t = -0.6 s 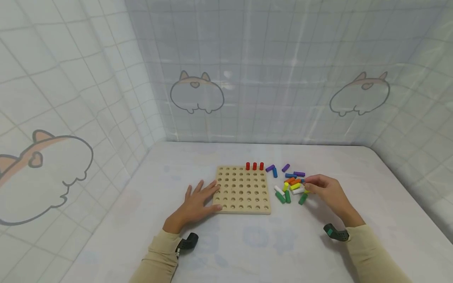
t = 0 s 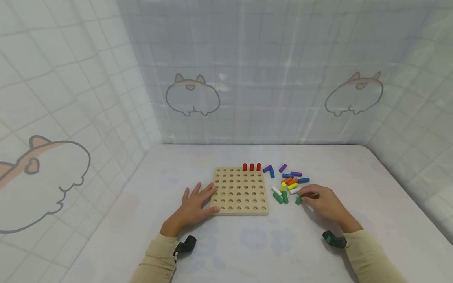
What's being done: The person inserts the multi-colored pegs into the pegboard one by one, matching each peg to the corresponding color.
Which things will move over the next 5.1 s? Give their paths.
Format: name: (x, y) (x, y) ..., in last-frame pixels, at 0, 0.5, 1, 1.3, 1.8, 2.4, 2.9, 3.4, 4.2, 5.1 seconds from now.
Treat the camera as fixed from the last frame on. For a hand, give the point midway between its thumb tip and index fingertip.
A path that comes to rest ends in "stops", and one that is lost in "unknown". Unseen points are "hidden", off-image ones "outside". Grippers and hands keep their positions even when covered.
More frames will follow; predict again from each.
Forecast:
green peg: (299, 200) (297, 200) (295, 200) (297, 190) (299, 177) (294, 167) (282, 167) (270, 167) (262, 171) (260, 170)
right hand: (296, 198) (293, 201) (293, 202) (293, 192) (294, 174) (290, 163) (279, 164) (266, 164) (258, 170) (255, 169)

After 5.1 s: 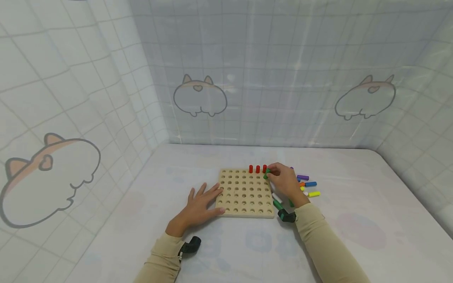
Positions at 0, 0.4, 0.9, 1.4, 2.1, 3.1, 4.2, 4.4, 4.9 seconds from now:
right hand: (261, 172) (261, 173) (271, 174) (283, 183) (288, 194) (283, 201) stops

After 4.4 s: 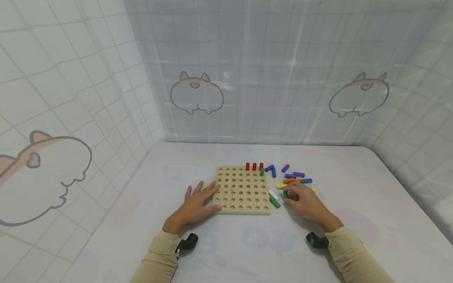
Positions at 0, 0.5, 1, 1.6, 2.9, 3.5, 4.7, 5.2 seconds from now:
green peg: (285, 195) (286, 195) (284, 181) (277, 170) (266, 165) (262, 164) (255, 172) (254, 173)
right hand: (277, 198) (278, 198) (278, 180) (271, 167) (260, 162) (256, 161) (249, 171) (248, 171)

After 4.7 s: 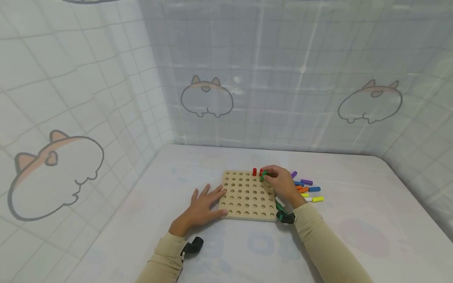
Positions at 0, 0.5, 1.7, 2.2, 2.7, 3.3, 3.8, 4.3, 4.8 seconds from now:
right hand: (257, 174) (256, 174) (258, 174) (271, 173) (280, 188) (281, 203) (277, 209) stops

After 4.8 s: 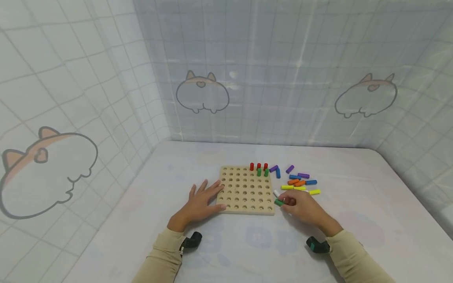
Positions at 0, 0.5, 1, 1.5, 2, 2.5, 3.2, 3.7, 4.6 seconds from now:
green peg: (280, 203) (283, 193) (283, 186) (283, 181) (279, 176) (276, 167) (268, 161) (261, 164) (253, 167)
right hand: (275, 207) (279, 195) (279, 185) (278, 178) (274, 174) (272, 165) (263, 159) (255, 162) (246, 166)

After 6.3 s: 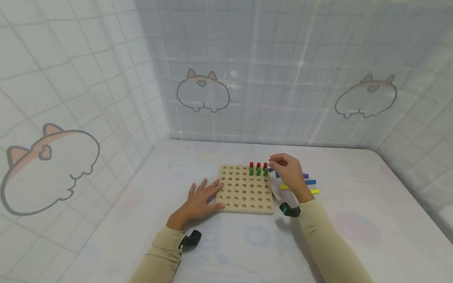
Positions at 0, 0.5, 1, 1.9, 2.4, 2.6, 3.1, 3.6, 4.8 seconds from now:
yellow peg: (315, 192) (315, 192) (315, 192) (315, 192) (313, 191) (314, 191) (314, 191) (312, 188) (294, 171)
right hand: (264, 162) (280, 173) (301, 182) (313, 186) (312, 190) (310, 193) (308, 194) (309, 191) (290, 167)

